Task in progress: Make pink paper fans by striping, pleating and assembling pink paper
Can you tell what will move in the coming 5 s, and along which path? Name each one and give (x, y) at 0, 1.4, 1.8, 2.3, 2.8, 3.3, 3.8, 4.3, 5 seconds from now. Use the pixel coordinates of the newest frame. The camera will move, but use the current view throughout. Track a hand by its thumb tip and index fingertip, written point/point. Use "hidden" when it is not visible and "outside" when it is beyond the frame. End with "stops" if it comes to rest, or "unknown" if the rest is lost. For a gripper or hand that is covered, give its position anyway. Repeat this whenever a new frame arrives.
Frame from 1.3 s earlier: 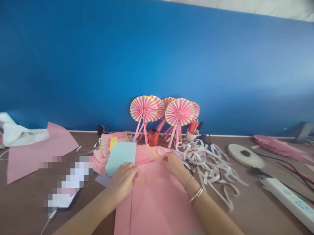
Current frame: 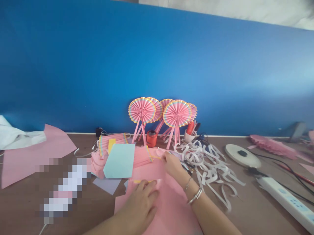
thin yellow paper strip: (156, 157) (159, 179) (159, 180) (159, 180) (159, 180) (160, 179) (161, 180) stops
left hand: (155, 207)/(161, 200) (147, 189)/(151, 195) (147, 190)/(152, 194) (147, 190)/(152, 195) (148, 192)/(153, 191) (149, 191)/(153, 192) (144, 195)/(149, 197) (143, 195)/(150, 192) (142, 196)/(149, 196)
right hand: (166, 159)/(163, 160) (170, 178)/(171, 183) (171, 179)/(170, 183) (171, 179)/(171, 183) (172, 179)/(172, 183) (172, 179)/(168, 183) (175, 179)/(168, 182) (176, 179)/(170, 182) (178, 184)/(171, 180)

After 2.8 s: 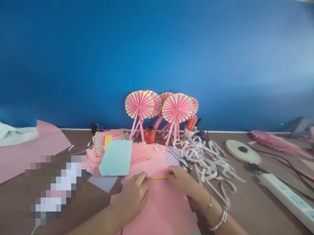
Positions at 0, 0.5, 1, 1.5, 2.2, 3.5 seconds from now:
left hand: (145, 189)/(151, 188) (147, 189)/(151, 189) (141, 193)/(146, 194) (140, 193)/(148, 189) (140, 193)/(147, 193) (140, 193)/(149, 190)
right hand: (170, 175)/(171, 180) (171, 176)/(167, 179) (174, 176)/(166, 179) (174, 177)/(168, 179) (177, 181)/(170, 176) (178, 180)/(171, 175)

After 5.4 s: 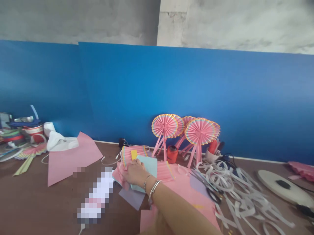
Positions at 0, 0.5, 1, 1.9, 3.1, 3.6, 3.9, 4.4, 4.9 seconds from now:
yellow paper rectangle: (134, 155) (134, 154) (139, 148) (162, 174) (160, 171) (162, 171) (164, 173) stops
black-handled scissors: (209, 188) (209, 188) (209, 188) (204, 181) (197, 183) (185, 182) stops
right hand: (124, 171)/(127, 170) (126, 166)/(126, 161) (143, 144)/(138, 148) (214, 187)/(208, 183) (208, 191)/(195, 180) (185, 191)/(179, 183) (186, 191)/(179, 184) (185, 192)/(179, 185) (188, 195)/(180, 187)

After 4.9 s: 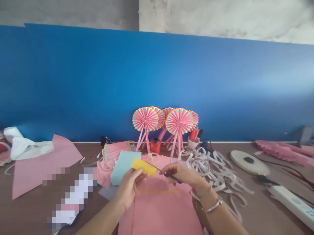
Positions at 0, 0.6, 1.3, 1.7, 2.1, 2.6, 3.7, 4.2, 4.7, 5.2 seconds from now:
yellow paper rectangle: (144, 168) (144, 169) (145, 169) (145, 169) (145, 169) (146, 169) (147, 170) (147, 171) stops
left hand: (141, 170)/(141, 169) (144, 170)/(143, 167) (145, 171)/(144, 168) (145, 171)/(144, 168) (146, 171)/(145, 168) (146, 171)/(144, 169) (146, 171)/(145, 168) (147, 172)/(146, 169) (147, 171)/(146, 169) (148, 173)/(148, 171)

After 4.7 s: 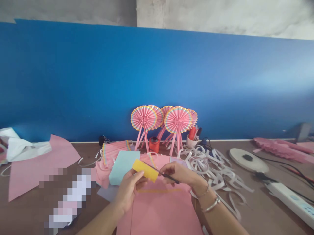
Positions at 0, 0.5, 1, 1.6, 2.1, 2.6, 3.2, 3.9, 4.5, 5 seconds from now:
yellow paper rectangle: (146, 171) (147, 172) (147, 173) (145, 171) (139, 165) stops
left hand: (146, 171)/(145, 169) (147, 172)/(146, 170) (147, 173)/(146, 171) (145, 170)/(144, 169) (140, 167)/(139, 165) stops

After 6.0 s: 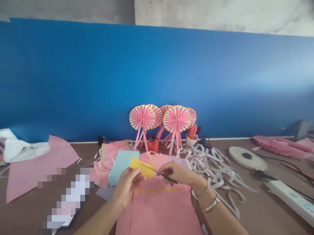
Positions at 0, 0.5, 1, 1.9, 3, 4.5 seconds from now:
thin yellow paper strip: (145, 191) (145, 191) (145, 191) (145, 191) (145, 191) (135, 194)
thin yellow paper strip: (167, 189) (167, 189) (167, 189) (167, 189) hidden (154, 194)
thin yellow paper strip: hidden hidden hidden hidden (140, 175) (175, 193)
yellow paper rectangle: (142, 168) (144, 170) (144, 171) (147, 176) (122, 161) (122, 161)
black-handled scissors: (159, 173) (159, 174) (158, 174) (159, 175) (171, 167) (171, 167)
flat pink paper sheet: (161, 211) (161, 211) (161, 211) (161, 211) (168, 210) (165, 225)
left hand: (142, 169)/(140, 168) (144, 170)/(142, 169) (145, 171)/(143, 170) (148, 174)/(147, 173) (168, 231)/(172, 223) (162, 214)/(168, 216)
right hand: (163, 183)/(157, 178) (163, 183)/(156, 179) (162, 183)/(156, 178) (161, 181)/(157, 178) (152, 174)/(153, 181) (180, 193)/(184, 198)

